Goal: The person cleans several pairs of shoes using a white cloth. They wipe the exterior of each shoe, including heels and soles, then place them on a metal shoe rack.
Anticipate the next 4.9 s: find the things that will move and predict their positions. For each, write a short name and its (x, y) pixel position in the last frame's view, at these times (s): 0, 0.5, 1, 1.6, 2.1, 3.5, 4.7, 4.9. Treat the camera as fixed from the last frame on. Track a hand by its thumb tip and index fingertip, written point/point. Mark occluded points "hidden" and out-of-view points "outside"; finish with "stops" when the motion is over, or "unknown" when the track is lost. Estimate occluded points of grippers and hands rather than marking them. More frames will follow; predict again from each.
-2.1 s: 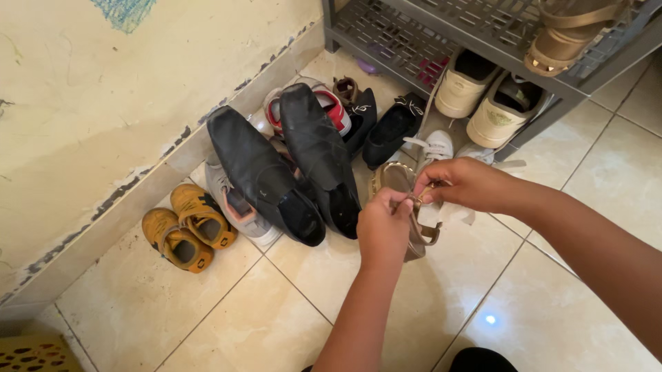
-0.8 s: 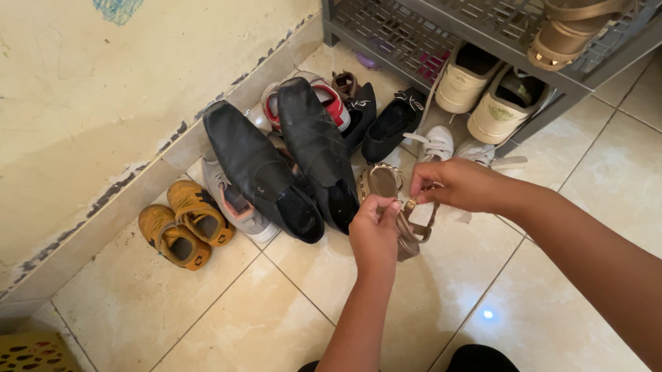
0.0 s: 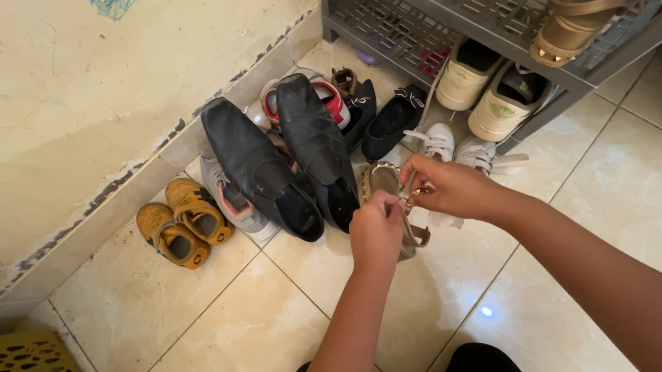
tan studded sandal: (396, 207) (394, 205) (395, 221) (384, 216) (413, 233) (387, 215) (391, 208) (391, 205)
white cloth: (445, 219) (439, 225) (437, 209) (420, 207) hidden (430, 208) stops
left hand: (400, 204)/(399, 206) (400, 206)/(398, 208) (402, 204)/(396, 203) (395, 200)/(395, 204) (431, 209)/(435, 210) (392, 194)/(395, 197) (398, 185)/(397, 188) (401, 188)/(399, 190)
right hand: (414, 205)/(409, 183) (417, 207)/(414, 185) (414, 195)/(411, 178) (397, 193)/(389, 181) (378, 192)/(373, 180) (402, 194)/(398, 180) (406, 190)/(406, 183) (408, 191)/(406, 181)

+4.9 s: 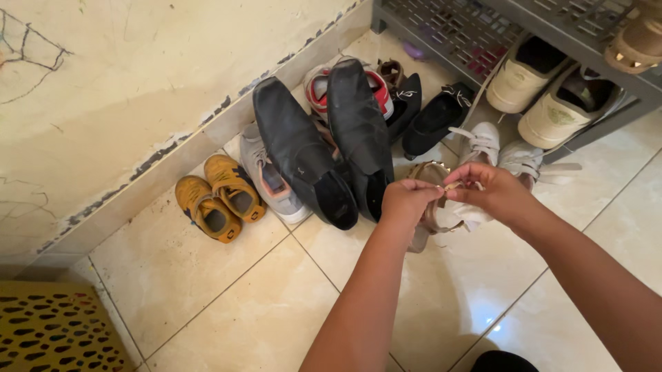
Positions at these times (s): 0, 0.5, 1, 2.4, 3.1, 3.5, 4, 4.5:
tan studded sandal: (428, 207) (431, 213) (468, 181) (586, 18) (573, 8) (597, 7) outside outside
tan studded sandal: (639, 39) (639, 39) (639, 39) outside outside outside outside outside
white cloth: (465, 214) (473, 230) (482, 247) hidden hidden hidden hidden hidden
left hand: (440, 191)/(437, 192) (427, 193)/(428, 193) (452, 186)/(453, 184) (558, 46)/(527, 34) (548, 20)/(523, 21) (587, 20)/(551, 24) (503, 136)/(512, 157) (398, 186)/(385, 172)
right hand: (449, 194)/(447, 183) (480, 184)/(485, 176) (477, 195)/(454, 204) (618, 84)/outside (640, 71)/outside (635, 72)/outside (584, 127)/(589, 112) (408, 164)/(417, 148)

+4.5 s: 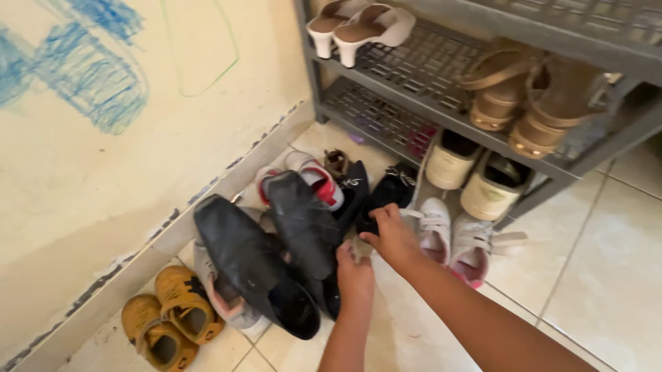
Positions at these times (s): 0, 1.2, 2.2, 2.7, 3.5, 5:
white cloth: hidden (499, 202) hidden hidden (387, 229) (407, 217)
black heeled pump with bow: (389, 198) (390, 260) (412, 258) (417, 237) (397, 260) (399, 274)
left hand: (365, 255)/(351, 241) (352, 265)/(395, 258) (377, 240)/(382, 253) (380, 263)/(379, 256) (371, 279)/(359, 275) (361, 283)/(352, 268)
right hand: (368, 236)/(375, 218) (518, 226)/(521, 209) (420, 249)/(414, 238) (438, 237)/(430, 236) (429, 254)/(405, 238) (421, 259)/(395, 233)

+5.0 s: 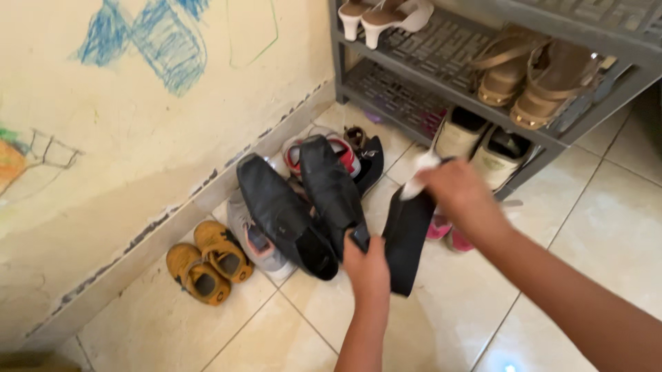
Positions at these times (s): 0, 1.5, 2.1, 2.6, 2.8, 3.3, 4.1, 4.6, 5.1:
white cloth: (421, 174) (384, 120) (374, 113) (353, 127) (362, 107) (362, 140) (401, 40) (385, 94) (371, 164)
black heeled pump with bow: (410, 227) (399, 167) (396, 150) (389, 150) (393, 153) (393, 126) (404, 166) (377, 141) (380, 128)
left hand: (376, 236)/(368, 225) (373, 164)/(366, 169) (366, 144)/(356, 157) (363, 147)/(355, 168) (366, 150)/(357, 163) (364, 152)/(373, 159) (372, 185)/(409, 187) (358, 181)/(387, 178) (374, 177)/(390, 173)
right hand: (431, 210)/(410, 187) (402, 128)/(391, 113) (388, 132)/(388, 126) (372, 133)/(376, 128) (379, 115)/(376, 113) (388, 155)/(384, 146) (418, 60)/(421, 48) (401, 123)/(402, 106) (392, 166)/(382, 157)

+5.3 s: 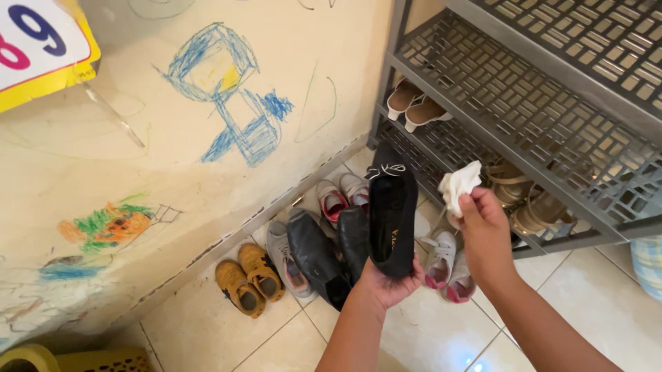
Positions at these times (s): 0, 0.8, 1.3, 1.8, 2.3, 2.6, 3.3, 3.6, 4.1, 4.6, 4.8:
white cloth: (459, 186) (435, 188) (396, 220) (403, 251) hidden hidden hidden hidden hidden hidden hidden
black heeled pump with bow: (392, 212) (408, 196) (382, 214) (403, 221) (391, 221) (409, 204) (481, 147) stops
black heeled pump with bow: (381, 208) (381, 208) (381, 208) (381, 208) (381, 208) (381, 208) (381, 208) (381, 208) (381, 208) (384, 221) (391, 229)
left hand: (389, 238)/(403, 239) (410, 220)/(427, 220) (381, 239)/(391, 234) (380, 250)/(387, 251) (377, 248)/(392, 249) (399, 238)/(414, 243) (437, 214)/(436, 200) (436, 220)/(436, 211) (373, 275)/(373, 252) (381, 272)/(380, 261) (380, 277)/(377, 265)
right hand: (457, 198)/(452, 193) (435, 210)/(439, 205) (423, 238)/(416, 227) (409, 269)/(407, 267) (424, 253)/(414, 240) (424, 255)/(420, 236) (462, 168)/(475, 155) (466, 157)/(483, 135) (398, 233)/(386, 223) (393, 247)/(385, 244) (401, 243)/(402, 245)

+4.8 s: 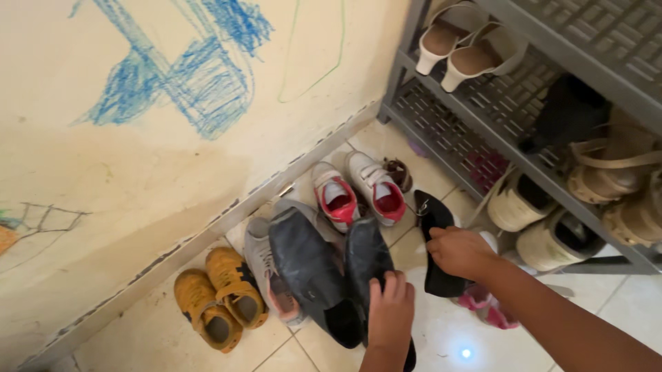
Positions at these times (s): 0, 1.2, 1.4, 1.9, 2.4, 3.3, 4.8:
white cloth: hidden hidden (494, 237) (465, 195) (461, 200) hidden hidden
black heeled pump with bow: (440, 245) (431, 196) (430, 225) (474, 238) (502, 211) (468, 183) (475, 222)
left hand: (406, 300)/(402, 283) (405, 240)/(420, 241) (389, 228)/(394, 246) (423, 212)/(403, 207) (467, 200)/(447, 188) (418, 203)/(441, 206) (441, 246)/(412, 192)
right hand: (435, 252)/(435, 255) (481, 255)/(457, 238) (511, 240)/(502, 227) (480, 227)/(477, 215) (499, 238)/(472, 207) (474, 261)/(493, 250) (565, 96)/(584, 87)

